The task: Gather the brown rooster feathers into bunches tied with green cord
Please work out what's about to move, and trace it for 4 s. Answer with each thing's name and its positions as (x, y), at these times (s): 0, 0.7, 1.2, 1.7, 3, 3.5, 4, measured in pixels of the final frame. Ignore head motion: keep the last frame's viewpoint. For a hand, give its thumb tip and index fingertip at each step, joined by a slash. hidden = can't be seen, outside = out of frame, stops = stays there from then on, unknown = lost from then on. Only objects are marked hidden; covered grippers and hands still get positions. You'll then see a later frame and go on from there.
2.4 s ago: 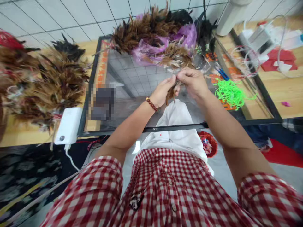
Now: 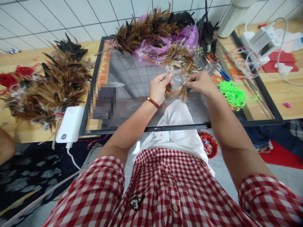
small bunch of brown rooster feathers: (169, 87) (172, 92) (174, 92) (174, 92) (178, 91) (170, 85) (170, 86)
left hand: (172, 71)/(172, 77) (185, 77)/(180, 86) (182, 74)/(178, 85) (182, 76)/(177, 86) (184, 76)/(181, 85) (174, 67)/(172, 78) (174, 68)/(172, 78)

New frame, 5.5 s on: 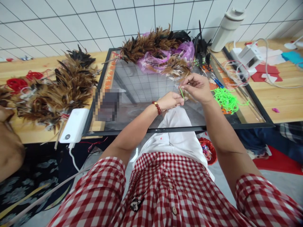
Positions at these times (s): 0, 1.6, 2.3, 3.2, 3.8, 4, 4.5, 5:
small bunch of brown rooster feathers: (178, 101) (174, 93) (174, 93) (170, 93) (179, 93) (178, 93) (180, 93) (174, 79)
short piece of green cord: (182, 93) (171, 85) (180, 87) (171, 91) (178, 87) (178, 89) (178, 87) (176, 86)
left hand: (186, 100)/(183, 105) (180, 80)/(179, 90) (180, 80)/(176, 92) (174, 72)/(171, 88) (181, 89)/(176, 94) (182, 90)/(178, 94) (181, 87)/(178, 94) (179, 87)/(176, 86)
right hand: (179, 87)/(182, 87) (186, 81)/(180, 80) (183, 83)/(183, 85) (170, 94)/(174, 94) (179, 86)/(178, 86) (181, 85)/(178, 86) (180, 84)/(181, 88) (179, 85)/(181, 89)

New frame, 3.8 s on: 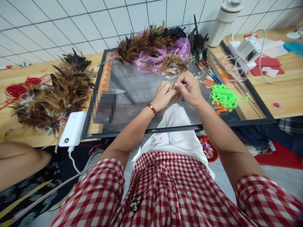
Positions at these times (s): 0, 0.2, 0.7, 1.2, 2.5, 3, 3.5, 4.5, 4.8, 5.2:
small bunch of brown rooster feathers: (174, 92) (174, 92) (176, 92) (169, 78) (166, 88) (170, 89) (172, 85) (147, 72) (139, 77) (139, 78)
short piece of green cord: (173, 86) (173, 88) (174, 86) (171, 85) (167, 88) (171, 87) (174, 85) (151, 81) (144, 83) (141, 84)
small bunch of brown rooster feathers: hidden hidden hidden (174, 97) hidden hidden hidden (175, 96) (171, 97) (174, 82)
left hand: (177, 87)/(172, 93) (178, 89)/(175, 93) (176, 86)/(175, 93) (175, 86)/(172, 85) (167, 85)/(168, 86) (170, 86)/(170, 86) (171, 84)/(170, 87) (148, 81)/(148, 78) (139, 83)/(141, 81) (163, 74)/(163, 71)
right hand: (174, 85)/(174, 85) (175, 84)/(173, 85) (174, 83)/(176, 87) (174, 84)/(177, 88) (169, 89)/(168, 90) (171, 87)/(171, 87) (175, 84)/(177, 85) (185, 84)/(180, 84) (176, 95)/(171, 96) (177, 86)/(177, 86)

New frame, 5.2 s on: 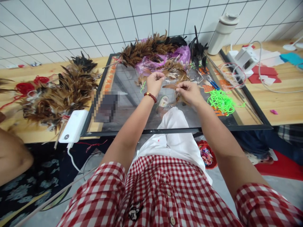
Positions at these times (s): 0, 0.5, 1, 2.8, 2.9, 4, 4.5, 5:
small bunch of brown rooster feathers: (173, 86) (183, 78) (180, 79) (182, 89) (181, 87) (176, 90) (174, 92) (172, 92)
left hand: (164, 79)/(164, 76) (178, 86)/(177, 87) (173, 77)/(173, 80) unknown
right hand: (177, 90)/(176, 90) (179, 81)/(183, 82) (174, 84)/(177, 86) (178, 81)/(182, 82) (178, 81)/(182, 82) (178, 85)/(176, 79) (181, 82)/(178, 80) (176, 89)/(170, 81)

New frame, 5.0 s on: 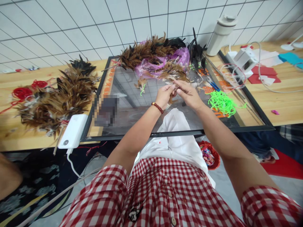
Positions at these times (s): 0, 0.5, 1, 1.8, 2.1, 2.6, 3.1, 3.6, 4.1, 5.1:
small bunch of brown rooster feathers: (172, 95) (173, 94) (171, 97) (159, 82) (171, 92) (172, 95) (172, 97) (152, 81) (158, 83) (165, 87)
left hand: (179, 82)/(173, 93) (180, 83)/(177, 91) (184, 87)/(178, 93) (164, 77)/(164, 81) (174, 88)/(173, 91) (178, 87)/(177, 91) (180, 89)/(178, 93) (152, 73)/(156, 78) (160, 79)/(162, 80) (164, 79)/(166, 81)
right hand: (177, 91)/(171, 83) (177, 87)/(179, 87) (178, 88)/(179, 89) (171, 95)/(170, 96) (175, 90)/(174, 91) (176, 85)/(180, 82) (177, 87)/(177, 89) (169, 92)/(171, 89) (163, 81)/(168, 86) (167, 80)/(170, 85)

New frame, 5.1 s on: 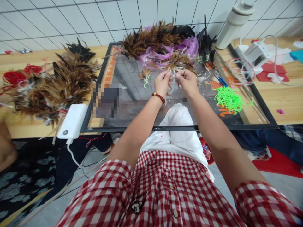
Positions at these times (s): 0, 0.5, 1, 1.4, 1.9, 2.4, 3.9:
small bunch of brown rooster feathers: (170, 79) (173, 80) (177, 81) (175, 82) (177, 84) (168, 87) (170, 86)
left hand: (171, 70)/(172, 73) (174, 70)/(177, 72) (182, 71)/(180, 79) (180, 67)/(177, 79) (183, 72)/(181, 80) (167, 67)/(170, 73) (175, 72)/(175, 78)
right hand: (174, 72)/(176, 77) (175, 69)/(175, 72) (179, 68)/(176, 73) (179, 71)/(173, 72) (178, 69)/(180, 75) (184, 80)/(188, 82) (176, 82)/(181, 83)

